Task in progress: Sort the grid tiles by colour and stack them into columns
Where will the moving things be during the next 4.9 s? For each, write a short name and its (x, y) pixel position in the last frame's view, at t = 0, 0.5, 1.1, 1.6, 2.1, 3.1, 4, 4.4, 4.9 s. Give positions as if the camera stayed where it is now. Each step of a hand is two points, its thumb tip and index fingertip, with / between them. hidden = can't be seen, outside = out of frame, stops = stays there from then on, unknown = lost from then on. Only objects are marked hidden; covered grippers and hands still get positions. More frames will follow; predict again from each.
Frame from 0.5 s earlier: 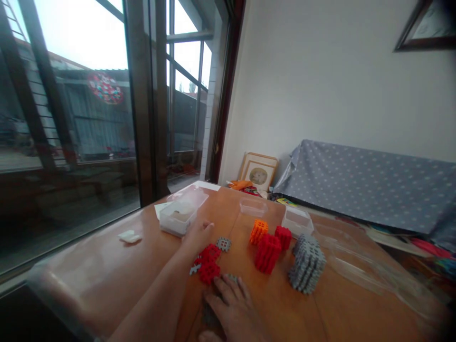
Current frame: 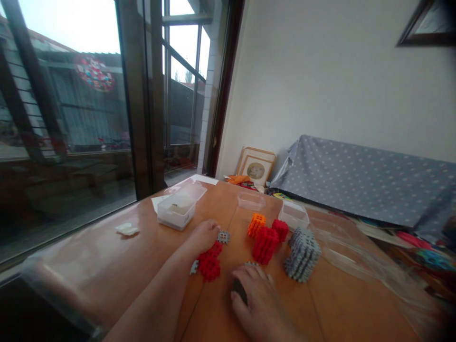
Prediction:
grey grid tile: (249, 267) (257, 271) (254, 271) (255, 272) (260, 274) (263, 248) (265, 251) (275, 248) (316, 236)
right hand: (236, 297)/(230, 280) (214, 280)/(213, 268) (267, 275)/(264, 278) (261, 285)/(258, 275) (261, 290)/(262, 277) (270, 260)/(272, 244) (269, 267)/(272, 242) (281, 263)/(283, 240) (326, 245)/(325, 233)

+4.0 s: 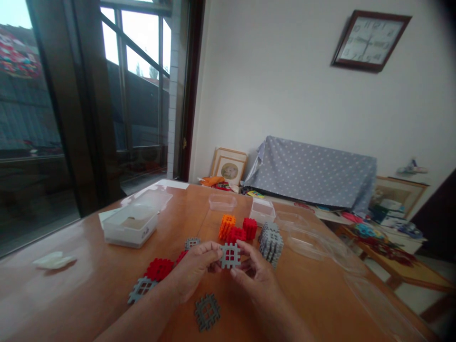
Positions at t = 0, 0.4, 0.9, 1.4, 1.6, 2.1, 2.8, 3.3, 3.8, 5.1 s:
grey grid tile: (230, 256) (238, 251) (278, 231) (274, 234) (273, 233) hidden hidden hidden hidden hidden
grey grid tile: (207, 312) (207, 312) (207, 312) (207, 312) (207, 312) (207, 312) (202, 296) (234, 253) (231, 253) (245, 244)
left hand: (223, 252)/(224, 259) (221, 246)/(226, 254) (222, 247)/(224, 255) (224, 246)/(224, 254) (224, 245)/(223, 254) (215, 241)/(217, 249) (215, 242)/(215, 251) (227, 250)/(229, 261) (223, 247)/(229, 259) (222, 245)/(228, 250)
right hand: (235, 272)/(238, 244) (245, 265)/(247, 241) (285, 238)/(285, 227) (282, 240)/(280, 230) (281, 241)/(280, 231) (272, 252)/(269, 252) (208, 310)/(208, 309) (247, 253)/(239, 258) (243, 256)/(237, 257) (254, 257)/(255, 239)

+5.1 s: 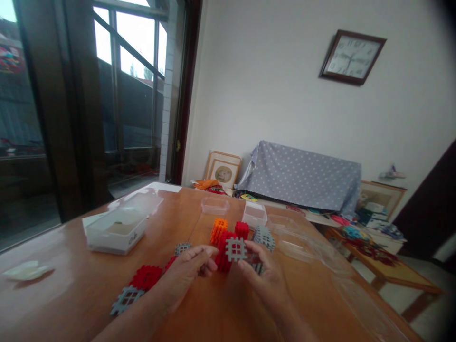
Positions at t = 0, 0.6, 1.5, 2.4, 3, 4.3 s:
grey grid tile: (236, 249) (266, 234) hidden hidden hidden hidden
grey grid tile: (183, 249) (183, 249) (183, 249) (190, 238) (213, 266) (220, 275)
left hand: (213, 250)/(219, 255) (210, 249)/(213, 254) (176, 230)/(178, 238) (196, 239)/(196, 238) (208, 247)/(218, 259) (218, 264)/(221, 258)
right hand: (244, 262)/(246, 243) (275, 242)/(274, 235) (241, 269)/(241, 280) (219, 287)/(214, 293) (219, 286)/(224, 254) (236, 270)/(232, 254)

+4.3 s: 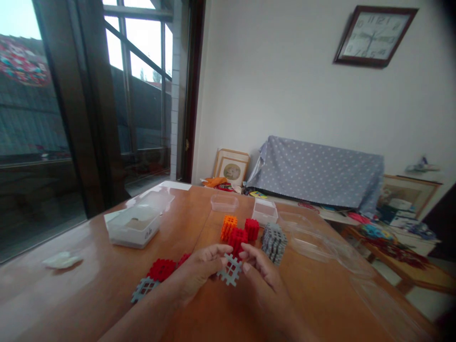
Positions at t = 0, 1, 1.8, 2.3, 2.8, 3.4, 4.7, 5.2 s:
grey grid tile: (230, 270) (232, 267) (278, 229) (276, 230) hidden hidden hidden hidden
grey grid tile: (145, 290) (145, 290) (145, 290) (145, 290) (145, 290) (145, 290) (177, 297) (180, 292)
red grid tile: (162, 270) (162, 270) (162, 270) (162, 270) (162, 270) (162, 270) (162, 270) (180, 278)
red grid tile: (187, 285) (187, 285) (187, 285) (187, 285) (187, 285) (177, 293) hidden hidden
left hand: (228, 259)/(231, 254) (227, 254)/(224, 258) (223, 245)/(222, 256) (224, 245)/(223, 255) (203, 229)/(204, 234) (156, 218)/(158, 220) (178, 222)/(181, 228) (202, 248)/(197, 255)
right hand: (246, 266)/(242, 250) (238, 280)/(238, 256) (288, 234)/(286, 226) (287, 235)/(283, 227) (306, 240)/(299, 236) (180, 299)/(174, 288) (199, 303)/(184, 299) (171, 305)/(186, 275)

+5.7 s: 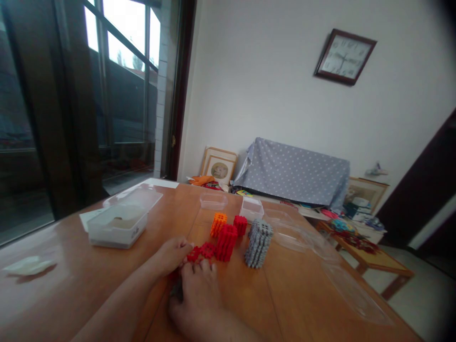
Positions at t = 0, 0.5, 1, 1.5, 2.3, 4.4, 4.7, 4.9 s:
grey grid tile: (177, 289) (215, 258) (218, 244) (238, 238) (267, 222) hidden hidden hidden
left hand: (197, 245)/(188, 255) (212, 247)/(210, 254) (216, 248)/(211, 250) (225, 249)/(225, 258) (242, 271)/(237, 279) unknown
right hand: (174, 297)/(180, 270) (218, 268)/(215, 244) (221, 258)/(228, 238) (244, 250)/(247, 233) (272, 229)/(270, 221) (293, 232)/(271, 228) (282, 236)/(260, 232) (280, 237)/(259, 232)

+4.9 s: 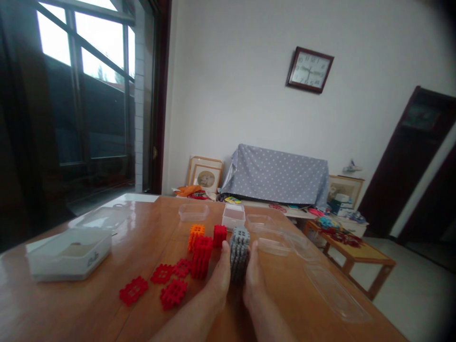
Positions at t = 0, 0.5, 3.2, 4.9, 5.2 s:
tall stack of grey tiles: (239, 256) (237, 255) (266, 248) (260, 250) (260, 250)
right hand: (254, 245)/(235, 242) (250, 247)/(233, 244) (277, 242)/(260, 238) (292, 255)/(281, 253) (254, 252)/(247, 257)

